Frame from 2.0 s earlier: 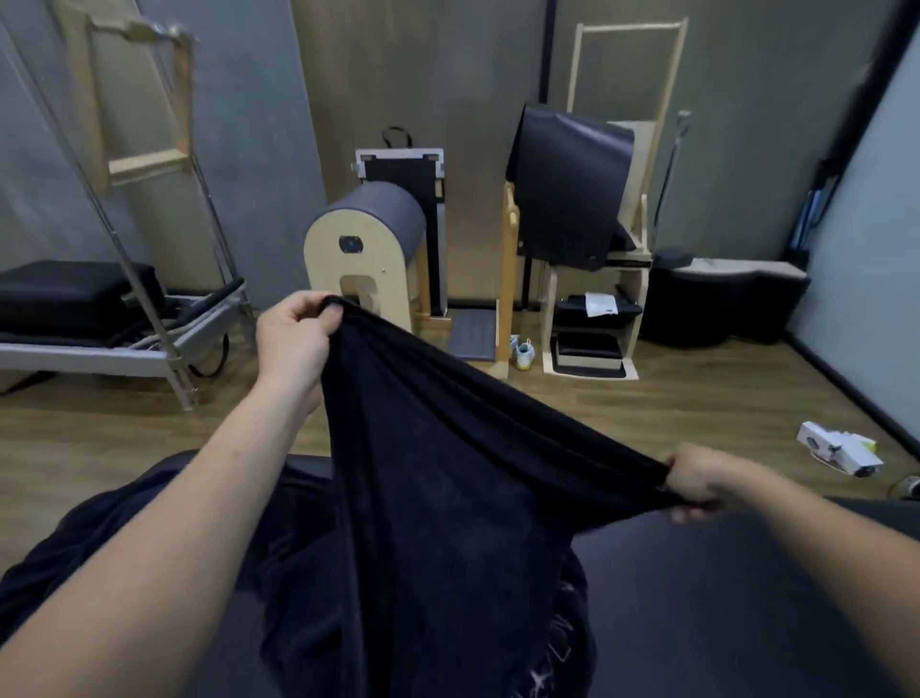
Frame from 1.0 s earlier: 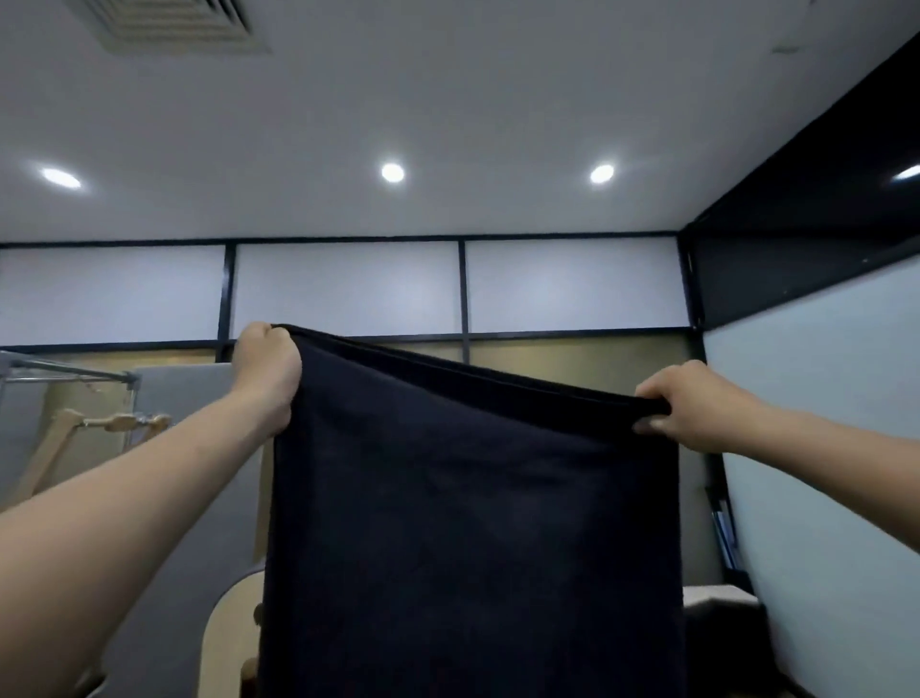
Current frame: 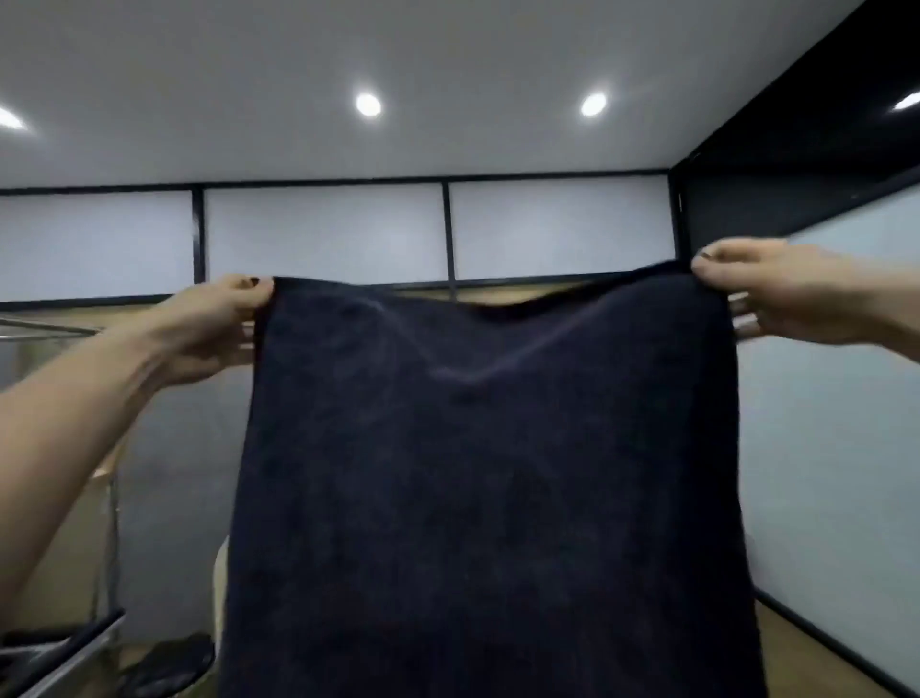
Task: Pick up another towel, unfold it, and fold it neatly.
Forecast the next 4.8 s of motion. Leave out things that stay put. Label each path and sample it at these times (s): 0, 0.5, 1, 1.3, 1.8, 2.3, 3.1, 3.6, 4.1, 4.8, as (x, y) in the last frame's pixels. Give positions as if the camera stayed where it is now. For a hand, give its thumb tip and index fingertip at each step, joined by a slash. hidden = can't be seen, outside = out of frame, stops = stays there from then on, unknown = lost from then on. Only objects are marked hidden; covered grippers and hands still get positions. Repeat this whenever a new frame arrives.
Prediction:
navy towel with white logo: (492, 504) outside outside outside outside outside outside outside outside (522, 578)
left hand: (280, 286)/(298, 310) outside outside outside outside outside outside/(461, 697) unknown
right hand: (698, 256)/(684, 306) outside outside outside outside outside (668, 645)/outside unknown

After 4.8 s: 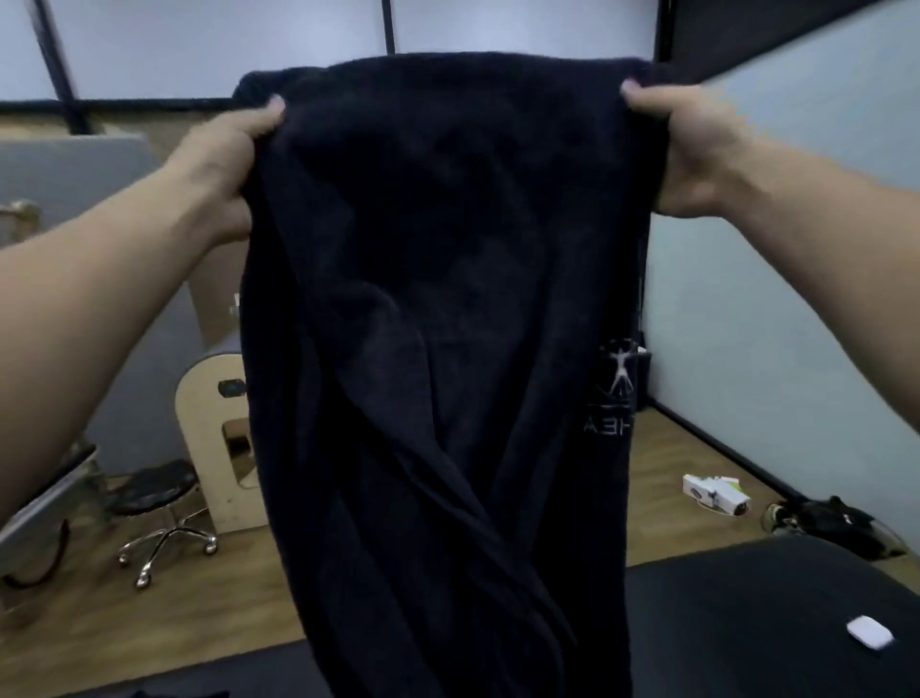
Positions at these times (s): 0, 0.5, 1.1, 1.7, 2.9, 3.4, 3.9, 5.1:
navy towel with white logo: (453, 367) (460, 390) (468, 416) (525, 508) (501, 408) (457, 398) (413, 388) (390, 473)

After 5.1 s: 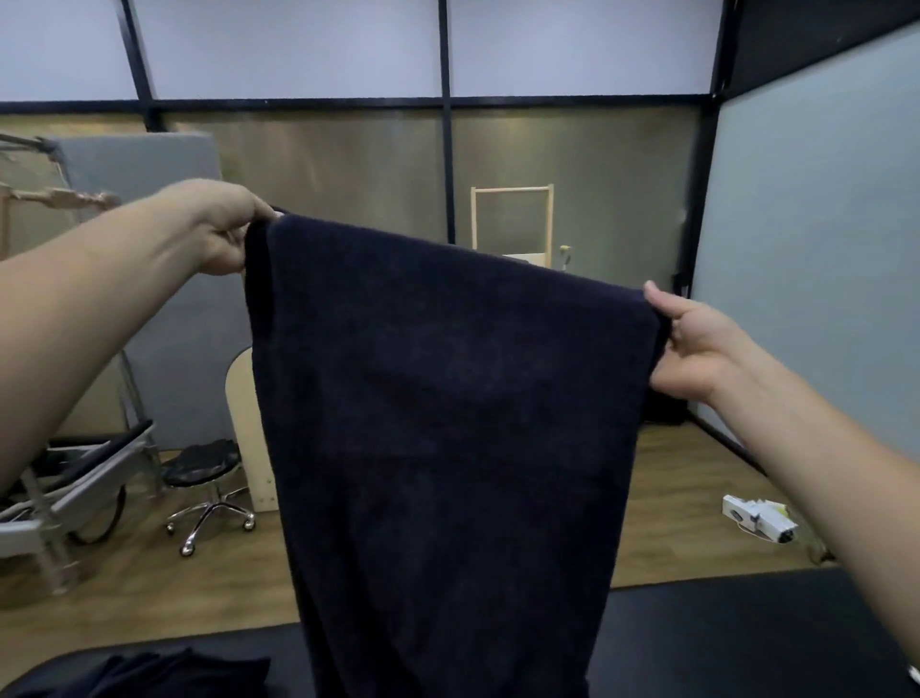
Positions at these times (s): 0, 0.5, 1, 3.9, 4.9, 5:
navy towel with white logo: (448, 461) (456, 566) (448, 592) (455, 175) (442, 280) (445, 288)
left hand: (279, 229)/(292, 220) (259, 497)/(272, 495) (306, 456)/(328, 454) outside (279, 112)/(274, 105) (280, 104)/(272, 92)
right hand: (629, 289)/(611, 297) (554, 353)/(556, 368) (574, 356)/(560, 370) outside (585, 113)/(581, 121) (581, 96)/(578, 89)

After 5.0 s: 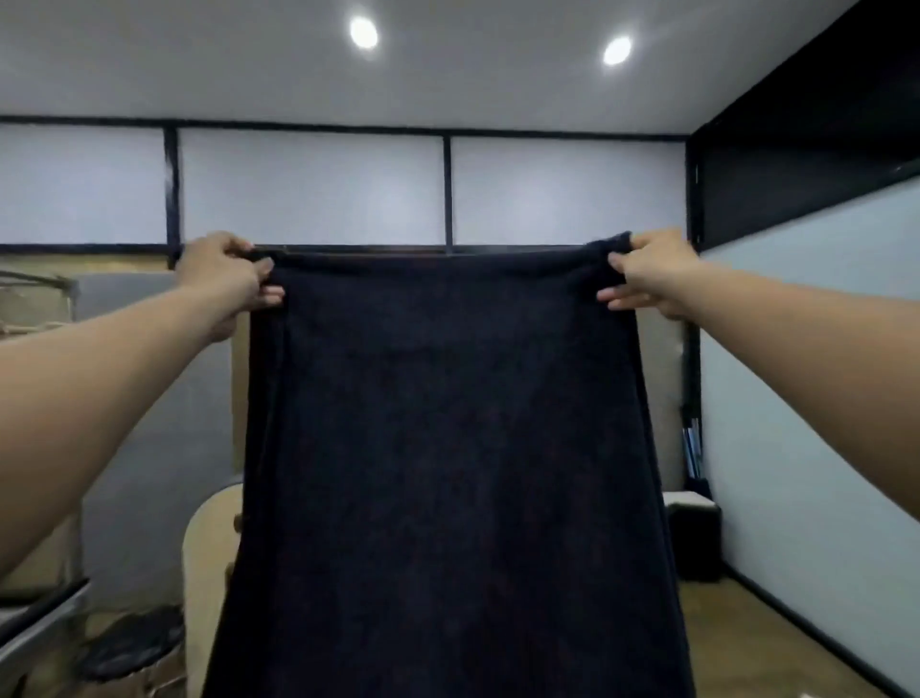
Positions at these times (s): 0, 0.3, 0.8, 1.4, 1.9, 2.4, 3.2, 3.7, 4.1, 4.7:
navy towel with white logo: (453, 475) (462, 443) outside hidden hidden hidden hidden outside outside outside
left hand: (269, 265)/(261, 253) (241, 212)/(224, 196) outside unknown
right hand: (609, 260)/(602, 252) (638, 189)/(623, 173) outside unknown

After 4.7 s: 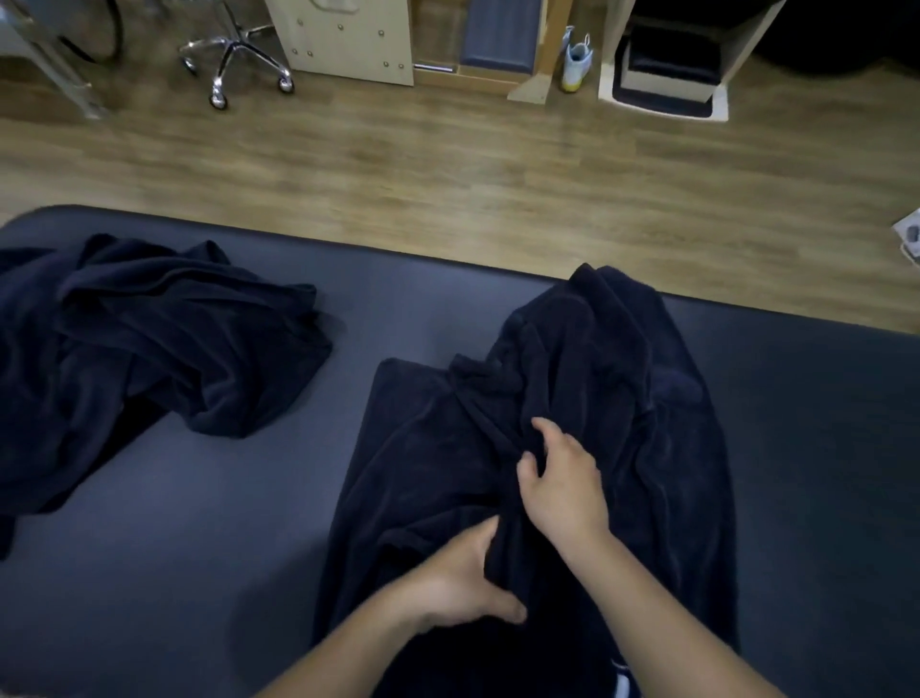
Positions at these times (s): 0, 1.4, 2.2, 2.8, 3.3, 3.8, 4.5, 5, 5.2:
navy towel with white logo: (553, 482) (554, 565) (570, 634) (576, 626) (542, 642) (510, 656) (568, 665) outside (616, 670)
left hand: (525, 616)/(540, 527) (516, 513)/(526, 485) (567, 594)/(596, 608) outside unknown
right hand: (526, 447)/(538, 409) (547, 519)/(541, 516) (542, 588)/(530, 594) (686, 447)/(672, 422) unknown

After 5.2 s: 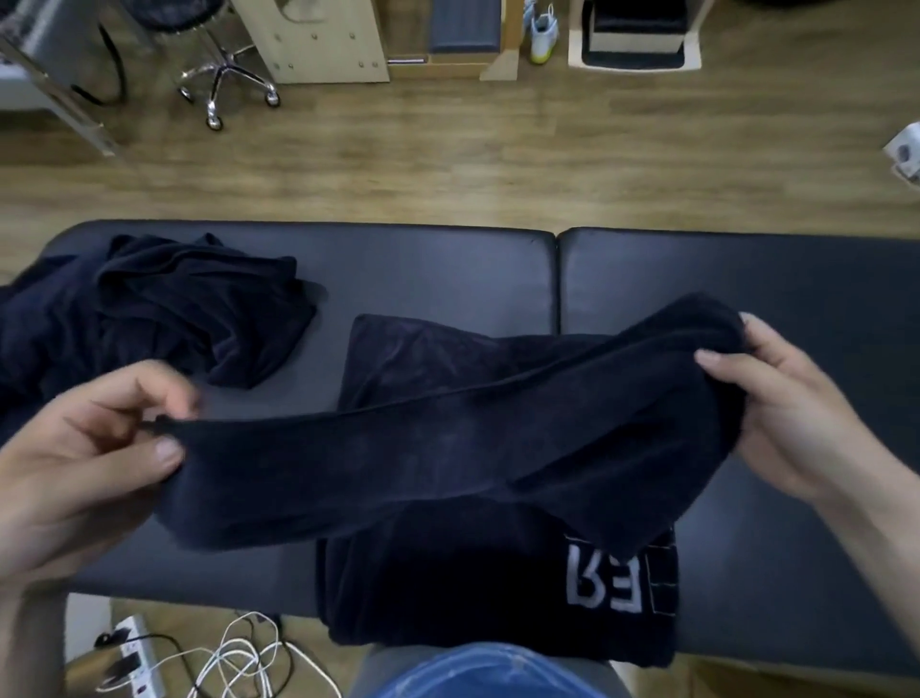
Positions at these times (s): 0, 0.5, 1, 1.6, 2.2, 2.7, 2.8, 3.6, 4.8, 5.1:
navy towel with white logo: (496, 468) (495, 479) (497, 461) (504, 444) (510, 474) (499, 481) (499, 484) (498, 490) (488, 498) (485, 491)
right hand: (709, 364)/(690, 334) (621, 396)/(611, 396) (625, 393)/(609, 381) (610, 378)/(608, 385) (635, 399)/(627, 393) (641, 390)/(640, 387) (643, 397)/(643, 395) (621, 375)/(618, 380) (613, 382)/(607, 376) (649, 384)/(655, 383)

